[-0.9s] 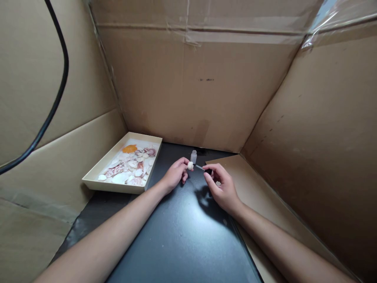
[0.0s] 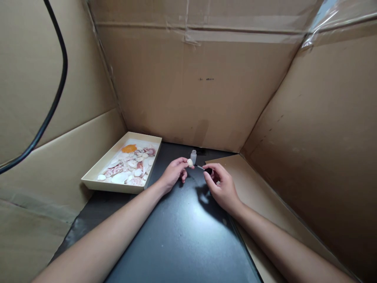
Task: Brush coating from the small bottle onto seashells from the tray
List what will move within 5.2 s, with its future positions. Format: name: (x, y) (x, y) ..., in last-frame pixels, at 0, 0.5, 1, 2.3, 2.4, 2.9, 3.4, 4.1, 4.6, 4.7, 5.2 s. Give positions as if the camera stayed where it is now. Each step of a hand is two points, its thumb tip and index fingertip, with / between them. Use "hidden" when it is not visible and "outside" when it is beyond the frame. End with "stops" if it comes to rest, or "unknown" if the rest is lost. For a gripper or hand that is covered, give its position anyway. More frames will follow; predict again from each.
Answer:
black-capped applicator brush: (205, 169) (207, 167) (204, 169) (204, 170) (204, 170) (209, 167) (205, 169) (203, 170) (208, 167) (209, 167) (213, 162)
left hand: (190, 164)/(189, 164) (189, 160)/(189, 166) (133, 157)/(132, 160) (142, 155)/(137, 156) (148, 153)/(144, 154) (193, 168)/(188, 170) (198, 172)/(191, 171) (198, 174)/(192, 172) (185, 160)/(182, 164) (184, 159)/(185, 161) (194, 164)/(193, 164)
right hand: (205, 174)/(201, 170) (208, 171)/(208, 168) (206, 172)/(204, 170) (206, 172)/(204, 170) (206, 172)/(205, 170) (212, 168)/(211, 166) (207, 171)/(206, 167) (206, 173)/(204, 169) (209, 169)/(209, 166) (210, 169)/(209, 166) (213, 165)/(213, 161)

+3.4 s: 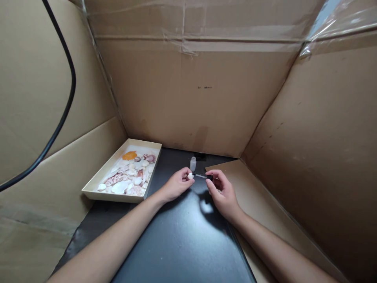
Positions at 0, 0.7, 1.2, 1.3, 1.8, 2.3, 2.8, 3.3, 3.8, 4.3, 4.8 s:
black-capped applicator brush: (205, 178) (203, 179) (208, 176) (208, 176) (213, 171) (214, 171) (211, 175) stops
small translucent bottle: (193, 164) (193, 164) (193, 164) (193, 164) (194, 167) (197, 169) (200, 177) stops
left hand: (197, 181)/(190, 179) (198, 182)/(192, 180) (185, 167)/(182, 171) (184, 166)/(185, 168) (194, 171)/(193, 171) (193, 175)/(193, 172) (197, 182)/(197, 181) (198, 180)/(199, 178) stops
right hand: (207, 180)/(205, 176) (205, 182)/(204, 177) (209, 178)/(208, 174) (209, 178)/(209, 174) (213, 174)/(212, 169) (216, 174)/(214, 169) (216, 175)/(212, 171) (216, 175)/(212, 171) (215, 175)/(212, 171) (214, 172)/(212, 174) (215, 176)/(212, 172)

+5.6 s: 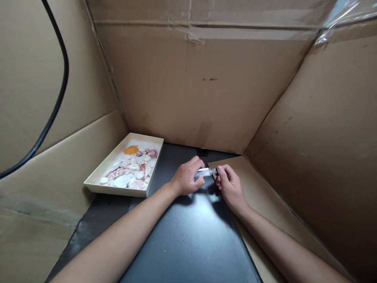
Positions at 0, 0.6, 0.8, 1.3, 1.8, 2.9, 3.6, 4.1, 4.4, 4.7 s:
black-capped applicator brush: (216, 171) (215, 171) (215, 171) (215, 172) (215, 171) (215, 170) (218, 165) (214, 167) (212, 168) (207, 170)
small translucent bottle: (204, 172) (204, 172) (203, 171) (203, 172) (204, 172) (203, 171) (196, 160) (197, 156) stops
left hand: (202, 177)/(202, 174) (201, 177)/(202, 174) (201, 176)/(202, 173) (201, 177)/(202, 174) (201, 177)/(202, 173) (200, 175)/(201, 173) (196, 164)/(195, 161) (192, 163)/(192, 157) (190, 172)/(194, 166) (196, 172)/(197, 168)
right hand: (218, 166)/(218, 177) (218, 168)/(218, 168) (217, 169)/(219, 167) (217, 173)/(215, 169) (217, 168)/(216, 166) (218, 168)/(216, 166) (223, 164)/(223, 164) (219, 166)/(219, 166) (215, 168)/(214, 165) (210, 171)/(209, 167)

